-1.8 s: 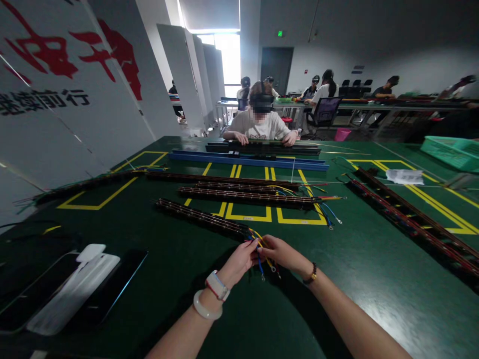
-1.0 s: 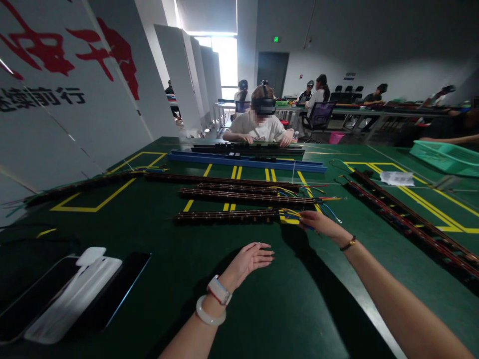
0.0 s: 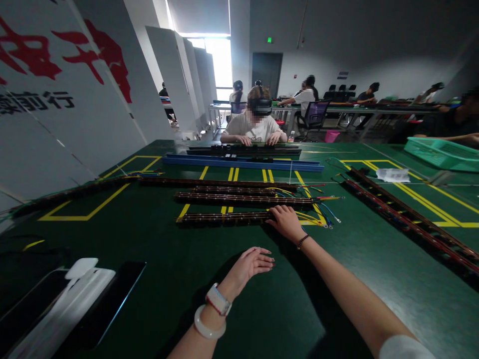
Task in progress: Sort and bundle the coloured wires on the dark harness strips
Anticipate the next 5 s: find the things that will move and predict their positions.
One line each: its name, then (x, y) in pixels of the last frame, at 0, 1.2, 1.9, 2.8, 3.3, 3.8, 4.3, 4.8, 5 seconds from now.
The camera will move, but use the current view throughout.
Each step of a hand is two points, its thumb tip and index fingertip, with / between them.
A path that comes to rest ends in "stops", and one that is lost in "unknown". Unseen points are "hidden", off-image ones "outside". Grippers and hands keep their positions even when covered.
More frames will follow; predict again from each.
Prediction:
short dark harness strip with yellow and blue leads: (228, 218) (238, 209) stops
long dark harness strip with red wires: (403, 223) (401, 221) hidden (374, 191) (222, 230) (193, 239) (200, 240) (201, 244) (202, 245)
left hand: (262, 249)/(269, 252) (262, 249)/(269, 251) (262, 249)/(270, 251) (265, 265)/(271, 267) (266, 306)/(269, 316) (271, 313)/(274, 320) (284, 290)/(286, 298) (274, 260)/(283, 272) (274, 260)/(284, 274)
right hand: (267, 220)/(270, 212) (401, 228)/(419, 230) unknown

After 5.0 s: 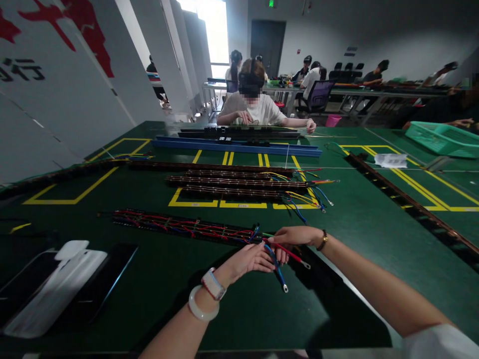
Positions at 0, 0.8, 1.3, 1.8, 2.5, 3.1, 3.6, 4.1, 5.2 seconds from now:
long dark harness strip with red wires: (190, 228) (189, 226) (187, 225) (184, 225) (180, 223) stops
left hand: (264, 242)/(273, 256) (264, 242)/(270, 245) (267, 233)/(275, 241) (269, 232)/(273, 241) (266, 230)/(272, 239) (266, 230)/(274, 241) (266, 231)/(274, 242) stops
right hand: (268, 241)/(274, 255) (269, 242)/(277, 252) (276, 240)/(275, 242) (276, 247)/(270, 239) (277, 255)/(277, 252) (282, 252)/(281, 258) (286, 239)/(289, 245) (280, 214)/(281, 215) (284, 254)/(274, 245)

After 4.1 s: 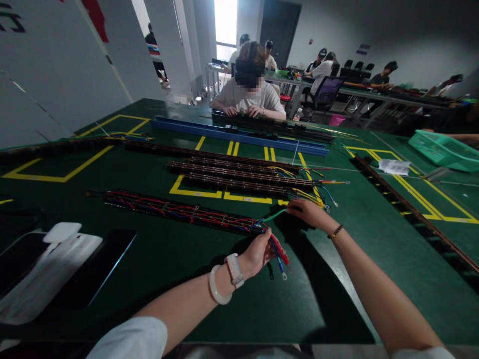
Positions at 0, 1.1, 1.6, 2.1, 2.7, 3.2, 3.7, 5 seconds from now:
left hand: (270, 229)/(276, 241) (271, 229)/(277, 240) (277, 236)/(280, 240) (270, 237)/(277, 238) (278, 236)/(280, 241) (277, 236)/(276, 247) (275, 243)/(265, 256) unknown
right hand: (287, 211)/(287, 212) (291, 251)/(281, 241) (284, 239)/(277, 234) (247, 223)/(244, 224) (278, 230)/(273, 217) (282, 223)/(276, 216) (281, 220)/(275, 218) (287, 227)/(283, 216)

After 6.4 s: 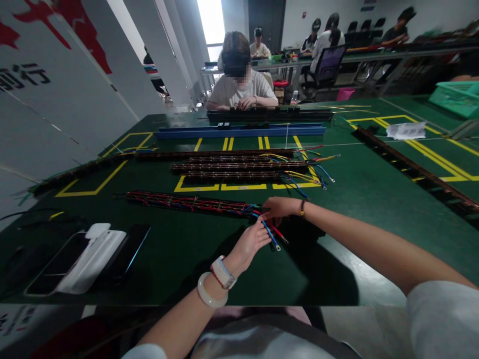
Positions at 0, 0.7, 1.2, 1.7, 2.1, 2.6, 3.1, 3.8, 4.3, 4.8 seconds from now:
left hand: (261, 220)/(269, 223) (260, 211)/(268, 215) (265, 212)/(269, 214) (264, 212)/(270, 218) (262, 214)/(266, 224) (260, 213)/(263, 227) (261, 213)/(264, 224) (267, 216)/(265, 229) stops
right hand: (256, 221)/(266, 222) (265, 219)/(262, 217) (267, 229)/(261, 214) (281, 227)/(277, 219) (277, 204)/(279, 205) (269, 192)/(271, 192) (277, 233)/(268, 225) (253, 210)/(254, 213) (231, 211)/(232, 209) (265, 201)/(263, 208)

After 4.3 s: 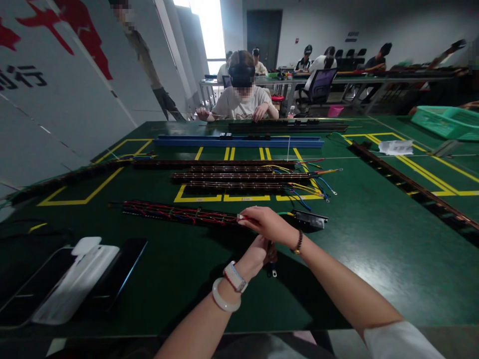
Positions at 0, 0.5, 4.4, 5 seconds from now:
long dark harness strip with red wires: (192, 215) (193, 217) (204, 225) (205, 220)
right hand: (240, 225)/(240, 223) (272, 214)/(269, 221) (271, 205)/(266, 206) (273, 230)/(262, 212)

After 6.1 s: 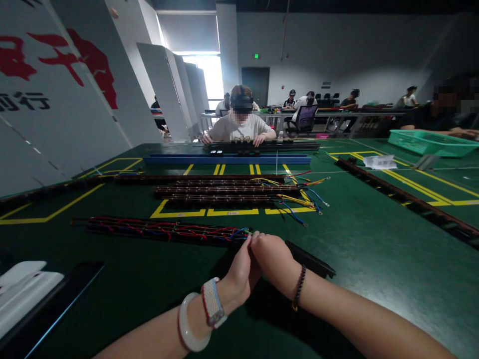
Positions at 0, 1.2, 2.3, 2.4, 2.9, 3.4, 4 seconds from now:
right hand: (260, 244)/(255, 245) (270, 240)/(278, 246) (264, 244)/(281, 246) (265, 248)/(281, 249) (268, 256)/(269, 255) (263, 269)/(267, 259) (273, 253)/(281, 257)

